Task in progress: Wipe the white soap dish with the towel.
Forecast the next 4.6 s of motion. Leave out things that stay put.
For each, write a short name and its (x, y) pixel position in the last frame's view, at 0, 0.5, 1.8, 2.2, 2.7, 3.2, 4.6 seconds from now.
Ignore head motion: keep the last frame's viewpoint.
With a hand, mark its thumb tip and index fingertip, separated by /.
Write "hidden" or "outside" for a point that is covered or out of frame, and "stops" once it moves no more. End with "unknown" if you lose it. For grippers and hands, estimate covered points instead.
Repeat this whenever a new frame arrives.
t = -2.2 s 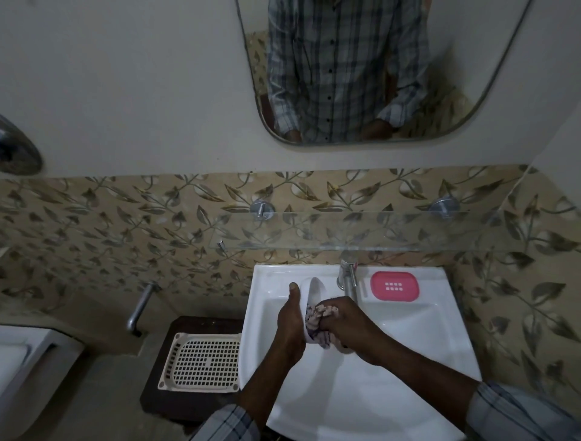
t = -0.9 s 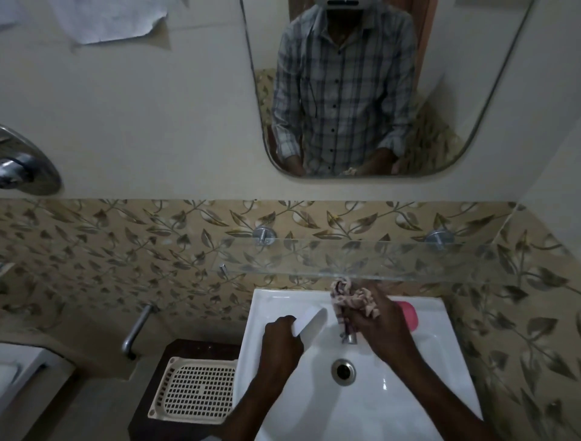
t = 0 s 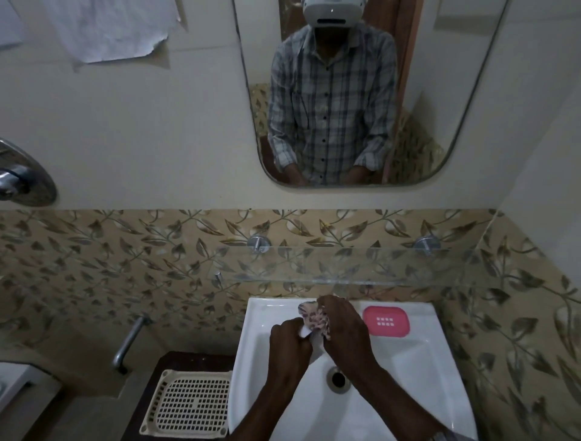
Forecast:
white soap dish: (310, 338) (318, 336) (310, 313) (298, 321) (301, 324) (316, 349) (293, 335)
pink checked towel: (315, 317) (320, 305) (332, 313) (321, 342) (318, 353) (331, 328) (306, 311)
left hand: (302, 334)/(304, 346) (312, 315)/(307, 310) (288, 302)/(301, 317) (286, 313)/(290, 318) (287, 316)/(296, 326) (323, 335)/(319, 337) (278, 317)/(275, 327)
right hand: (328, 324)/(326, 304) (326, 311)/(328, 287) (327, 323)/(340, 313) (315, 314)/(313, 301) (319, 321)/(308, 312) (330, 301)/(311, 314) (304, 322)/(300, 320)

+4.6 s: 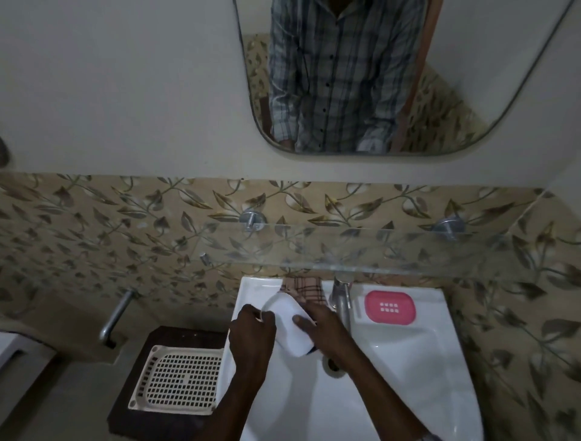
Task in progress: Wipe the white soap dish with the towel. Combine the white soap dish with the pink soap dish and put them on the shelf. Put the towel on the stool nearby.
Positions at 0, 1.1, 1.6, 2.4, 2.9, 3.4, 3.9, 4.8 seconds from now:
white soap dish: (289, 324) (308, 341) (334, 321) (349, 306) (351, 230) (350, 234) stops
pink soap dish: (390, 307) (389, 327) (351, 324) (373, 294) (350, 253) (347, 257) (352, 257) (352, 257)
pink checked towel: (305, 290) (305, 290) (305, 290) (305, 290) (305, 290) (305, 290) (291, 295) (298, 322)
left hand: (272, 305)/(268, 316) (328, 326)/(322, 327) (353, 307)/(354, 303) (327, 300)/(332, 296) (330, 230)/(323, 245) (292, 235)/(305, 263) (281, 345)/(286, 357) (281, 314)/(297, 301)
right hand: (302, 310)/(297, 307) (396, 324)/(399, 322) (349, 317)/(355, 302) (366, 323)/(383, 305) (374, 223)/(379, 236) (370, 237)/(374, 242) (296, 326)/(300, 283) (323, 319)/(318, 312)

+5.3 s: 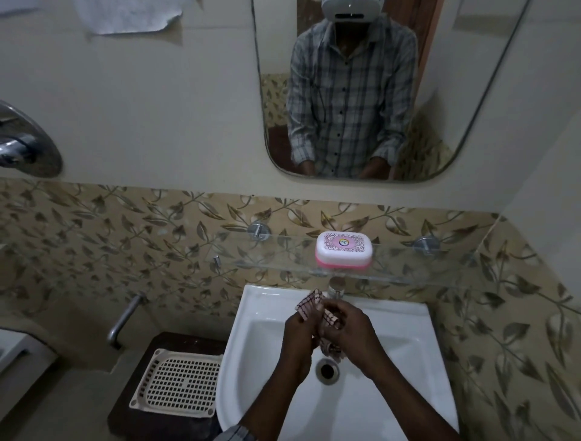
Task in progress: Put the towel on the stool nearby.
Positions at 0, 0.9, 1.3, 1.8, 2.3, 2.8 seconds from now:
pink checked towel: (320, 318) (339, 337) (335, 345) (241, 337) (151, 348) (164, 369)
left hand: (321, 305)/(327, 304) (293, 333)/(300, 326) (281, 328)/(288, 330) (219, 327)/(224, 330) (142, 343)/(143, 347) (169, 373)/(169, 372)
right hand: (320, 329)/(318, 306) (365, 320)/(363, 307) (363, 324)/(360, 320) (299, 325)/(294, 320) (205, 355)/(208, 343) (198, 381)/(200, 365)

